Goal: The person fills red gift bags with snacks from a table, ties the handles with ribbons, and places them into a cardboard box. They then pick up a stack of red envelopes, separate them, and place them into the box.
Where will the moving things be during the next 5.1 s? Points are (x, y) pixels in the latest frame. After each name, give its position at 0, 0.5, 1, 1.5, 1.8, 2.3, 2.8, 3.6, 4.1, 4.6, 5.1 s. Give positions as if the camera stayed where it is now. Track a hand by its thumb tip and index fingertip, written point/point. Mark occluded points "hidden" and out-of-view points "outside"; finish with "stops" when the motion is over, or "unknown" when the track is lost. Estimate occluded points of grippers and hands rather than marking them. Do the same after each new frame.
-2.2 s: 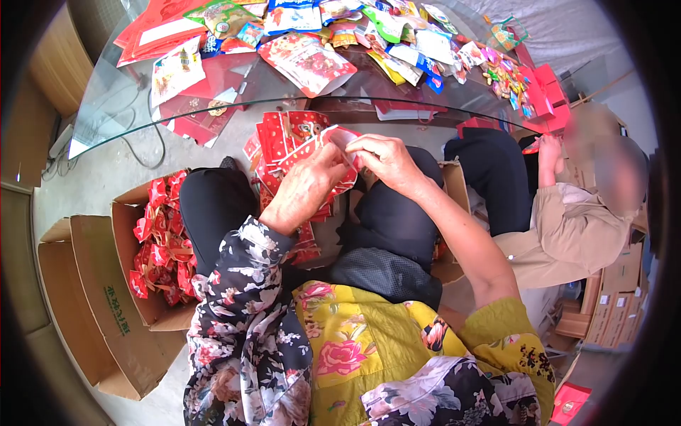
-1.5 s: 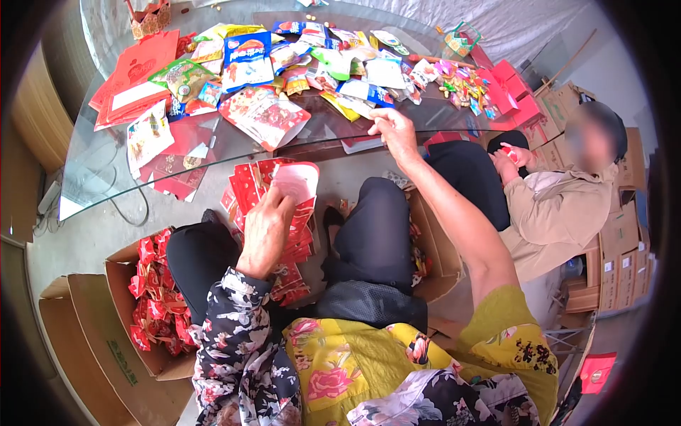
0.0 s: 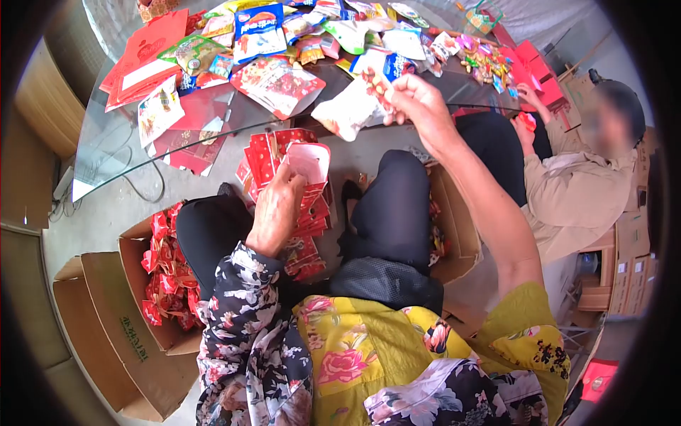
red patterned gift bag: (305, 174) (307, 181) (313, 179) (310, 179) (309, 178) (310, 174) (307, 174) (312, 181) stops
white snack packet with red print: (352, 106) (327, 149) hidden hidden hidden hidden hidden hidden hidden hidden hidden
left hand: (300, 189)/(300, 187) (303, 192)/(306, 188) (303, 194)/(306, 190) (296, 212)/(298, 205) (294, 211)/(294, 206) (296, 206)/(299, 198) (293, 204)/(292, 197) (296, 194)/(293, 189) (294, 191)/(291, 188) (295, 188)/(296, 182) (296, 190)/(297, 181)
right hand: (389, 93)/(387, 95) (353, 143)/(352, 147) (324, 154)/(327, 148) (317, 151)/(321, 149) (314, 155)/(319, 153) (315, 149)/(320, 148) (313, 147)/(317, 146) (339, 99)/(337, 99) (322, 69)/(319, 60) (300, 70)/(293, 52) (311, 66)/(308, 58)

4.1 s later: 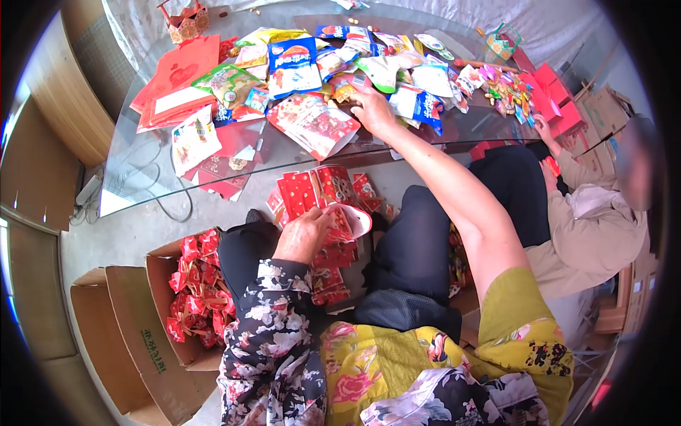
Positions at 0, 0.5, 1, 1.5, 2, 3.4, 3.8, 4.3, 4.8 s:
red patterned gift bag: (345, 223) (347, 223) (346, 224) (350, 225) (350, 225) (326, 196) (318, 197) (321, 198) (312, 194)
thin gold ribbon: hidden hidden (347, 99) (358, 99) (364, 108) (351, 226) (334, 227) (327, 225) (325, 225)
left hand: (327, 228)/(324, 225) (329, 226)/(329, 220) (329, 227)/(330, 219) (332, 228)/(335, 217) (331, 229)/(331, 224) (339, 204)/(335, 201) (332, 206)/(329, 203) (321, 208)/(316, 205) (318, 202)/(330, 206)
right hand: (354, 109)/(351, 99) (333, 109)/(326, 90) (343, 105)/(341, 96) (361, 106)/(358, 96) (360, 114)/(358, 106) (357, 219)/(357, 227) (333, 213)/(332, 224) (329, 212)/(328, 216) (332, 216)/(329, 221)

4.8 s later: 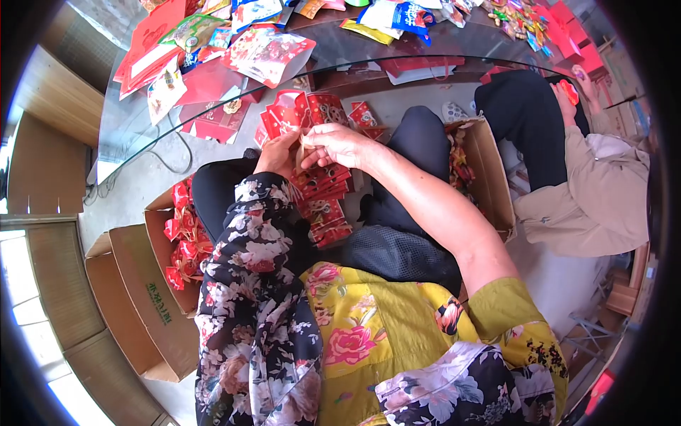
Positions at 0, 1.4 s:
thin gold ribbon: (301, 150) (299, 131)

